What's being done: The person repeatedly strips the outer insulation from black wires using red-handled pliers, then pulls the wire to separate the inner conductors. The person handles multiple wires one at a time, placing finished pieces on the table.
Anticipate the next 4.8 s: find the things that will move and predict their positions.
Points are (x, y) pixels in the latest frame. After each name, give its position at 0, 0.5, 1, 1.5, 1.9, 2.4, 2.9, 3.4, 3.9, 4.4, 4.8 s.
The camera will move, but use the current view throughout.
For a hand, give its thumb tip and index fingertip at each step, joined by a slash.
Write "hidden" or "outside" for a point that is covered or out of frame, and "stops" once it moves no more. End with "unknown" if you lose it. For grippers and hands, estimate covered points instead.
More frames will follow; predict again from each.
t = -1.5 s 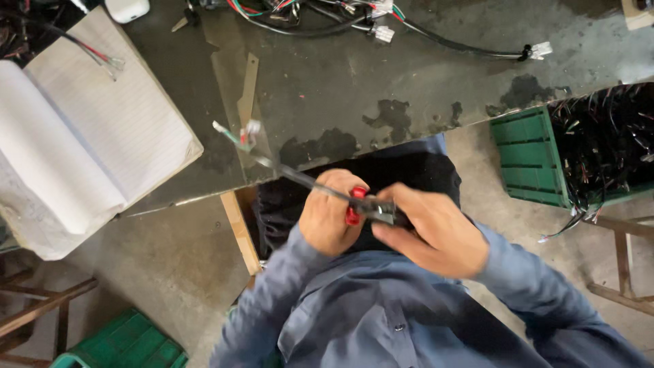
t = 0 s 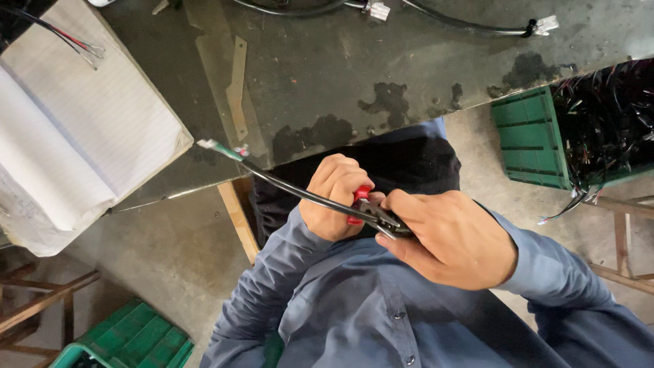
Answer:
red-handled pliers: (364, 208) (358, 201) (358, 49) stops
black cable with connectors: (307, 195) (327, 136) hidden hidden hidden hidden hidden hidden hidden hidden hidden
black cable with connectors: hidden hidden hidden (384, 102) (389, 182) (263, 174) (280, 158) (284, 143) (286, 143) (287, 164) (283, 155)
left hand: (379, 186)/(364, 177) (372, 198)/(356, 183) outside (349, 134)/(350, 149) (379, 199)/(379, 184) (256, 184)/(287, 187) (280, 172)/(304, 179) (345, 173)/(336, 163) (349, 195)/(335, 178) (359, 188)/(361, 174) (357, 188)/(363, 178)
right hand: (386, 242)/(402, 222) (377, 191)/(382, 171) (504, 14)/outside (428, 142)/(407, 112) (417, 131)/(390, 147) (349, 210)/(352, 175) (348, 189)/(367, 164) (364, 195)/(355, 179) (360, 207)/(356, 178) (361, 188)/(362, 173) (367, 191)/(365, 201)

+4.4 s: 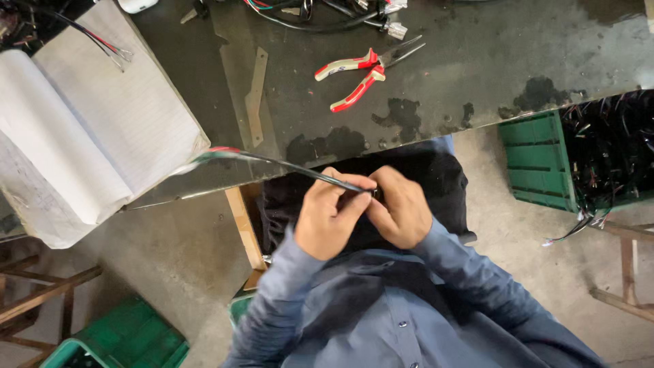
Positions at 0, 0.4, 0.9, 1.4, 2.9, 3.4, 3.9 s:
red-handled pliers: (374, 66) (374, 66) (362, 100) (381, 175) (362, 201) (370, 78) (383, 54)
black cable with connectors: (296, 169) (294, 160) (396, 85) (332, 130) (324, 136) hidden hidden
left hand: (366, 196)/(368, 183) (364, 196)/(371, 187) (366, 112)/(357, 90) (391, 180)/(384, 162) (371, 204)/(363, 189) (368, 96)/(353, 56) (326, 143)/(325, 152)
right hand: (368, 197)/(370, 182) (374, 200)/(371, 209) (416, 157)/(412, 142) (406, 194)/(393, 160) (380, 187)/(391, 174) (459, 135)/(507, 105) (408, 145)/(396, 112)

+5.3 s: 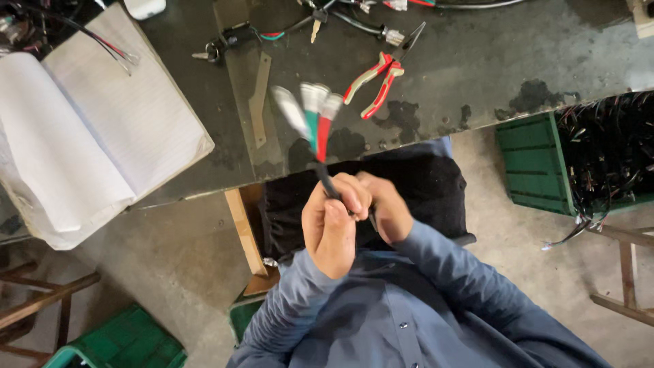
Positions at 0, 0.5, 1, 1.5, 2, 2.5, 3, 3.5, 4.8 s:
red-handled pliers: (388, 66) (388, 66) (388, 66) (388, 66) (388, 66) (388, 66) (396, 73) (381, 199) (365, 207)
black cable with connectors: (328, 184) (392, 170) (333, 124) (326, 121) (321, 126) (319, 152) (416, 106) (341, 155) (309, 201)
left hand: (329, 208)/(353, 207) (366, 195)/(371, 203) (353, 188)/(344, 169) (351, 192)/(341, 170) (346, 190)/(330, 160) (374, 218)/(383, 198) (408, 107)/(370, 57) (392, 211)/(385, 192) (374, 200)/(366, 186)
right hand: (361, 184)/(354, 198) (464, 139)/(428, 148) (366, 200)/(366, 185) (364, 206)/(352, 208) (365, 203)/(368, 179) (378, 214)/(376, 208) (422, 172)/(435, 145) (414, 213)/(399, 177) (395, 240)/(392, 219)

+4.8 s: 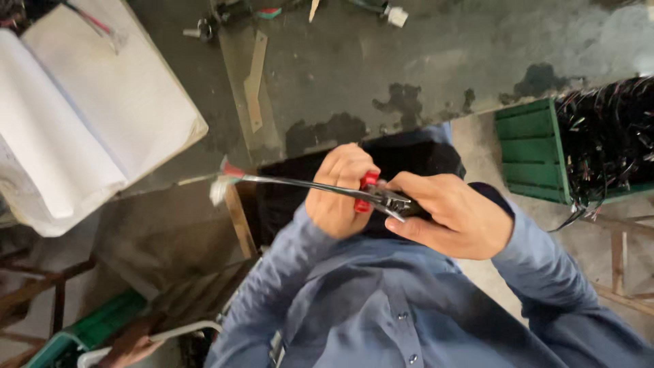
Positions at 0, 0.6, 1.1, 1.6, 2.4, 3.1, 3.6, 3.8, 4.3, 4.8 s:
red-handled pliers: (368, 192) (362, 197) (365, 200) (347, 133) (370, 56) stops
black cable with connectors: (310, 185) (323, 139) (310, 185) hidden hidden hidden hidden hidden hidden hidden
black cable with connectors: (291, 5) (291, 5) (291, 5) (291, 5) (428, 151) (354, 133) (304, 162) (304, 167) (349, 167) (373, 130)
left hand: (377, 185)/(370, 170) (372, 203)/(365, 188) (374, 197)/(367, 187) (349, 147)/(339, 131) (368, 189)/(373, 187) (334, 160)/(356, 173) (304, 175)/(331, 172) (313, 160)/(337, 154) (365, 192)/(377, 196) (335, 181)/(347, 196)
right hand: (398, 227)/(396, 205) (389, 200)/(395, 184) (390, 232)/(396, 212) (541, 83)/(640, 43) (483, 95)/(435, 97) (363, 212)/(357, 193) (359, 209)/(364, 181) (350, 200)/(356, 175) (363, 175)/(361, 167) (446, 113)/(399, 104)

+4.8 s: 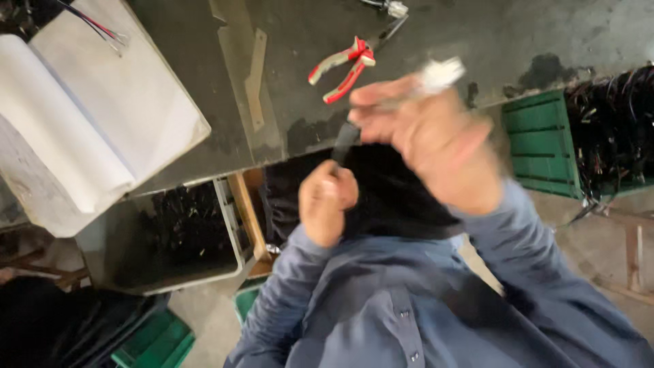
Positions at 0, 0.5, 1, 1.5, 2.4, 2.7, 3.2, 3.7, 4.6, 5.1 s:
red-handled pliers: (360, 55) (360, 55) (360, 55) (360, 55) (360, 55) (360, 55) (359, 84) (375, 192) (359, 190) (370, 200)
black cable with connectors: (344, 143) (295, 132) (285, 151) (293, 152) (305, 215) (294, 209) (385, 85) (325, 144) (324, 133) (296, 202)
left hand: (331, 187)/(344, 201) (353, 183)/(341, 148) (358, 184)/(347, 169) (360, 188)/(349, 166) (371, 194)/(372, 185) (372, 211)/(376, 199) (366, 94)/(350, 87) (385, 200)/(380, 188) (372, 200)/(360, 183) (375, 199)/(372, 181)
right hand: (431, 118)/(387, 111) (368, 203)/(361, 193) (369, 201)/(372, 180) (370, 203)/(365, 183) (374, 202)/(379, 188) (380, 216)/(377, 216) (410, 163)/(409, 151) (396, 203)/(384, 174) (381, 180)/(388, 156) (398, 232)/(393, 215)

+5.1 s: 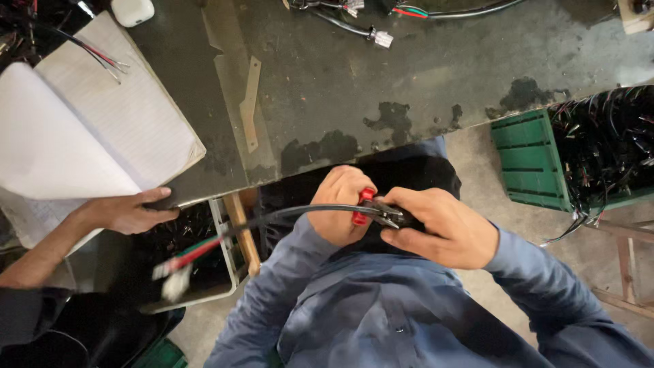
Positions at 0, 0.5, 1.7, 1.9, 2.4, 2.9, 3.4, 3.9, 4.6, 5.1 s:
red-handled pliers: (366, 206) (326, 174) (314, 98) (314, 98) (314, 98) (314, 98) (314, 98) (314, 98) (317, 132) (365, 200)
black cable with connectors: (291, 212) (579, 26) hidden hidden hidden hidden hidden hidden hidden hidden
black cable with connectors: hidden hidden (383, 169) (376, 178) (319, 179) (292, 154) (286, 151) (277, 166) (355, 115) (325, 152)
left hand: (371, 205)/(368, 187) (330, 180)/(322, 167) (370, 207)/(377, 199) (371, 208)/(376, 198) (326, 193)/(346, 199) (339, 193)/(317, 164) (347, 201)/(335, 174) (351, 199)/(352, 184) (323, 132)/(312, 126) (375, 202)/(368, 190)
right hand: (395, 239)/(389, 222) (520, 68)/(587, 33) (426, 150)/(427, 115) (378, 185)/(366, 185) (356, 240)/(341, 220) (354, 208)/(352, 193) (354, 216)/(351, 189) (358, 206)/(366, 189) (388, 182)/(389, 160) (382, 211)/(369, 186)

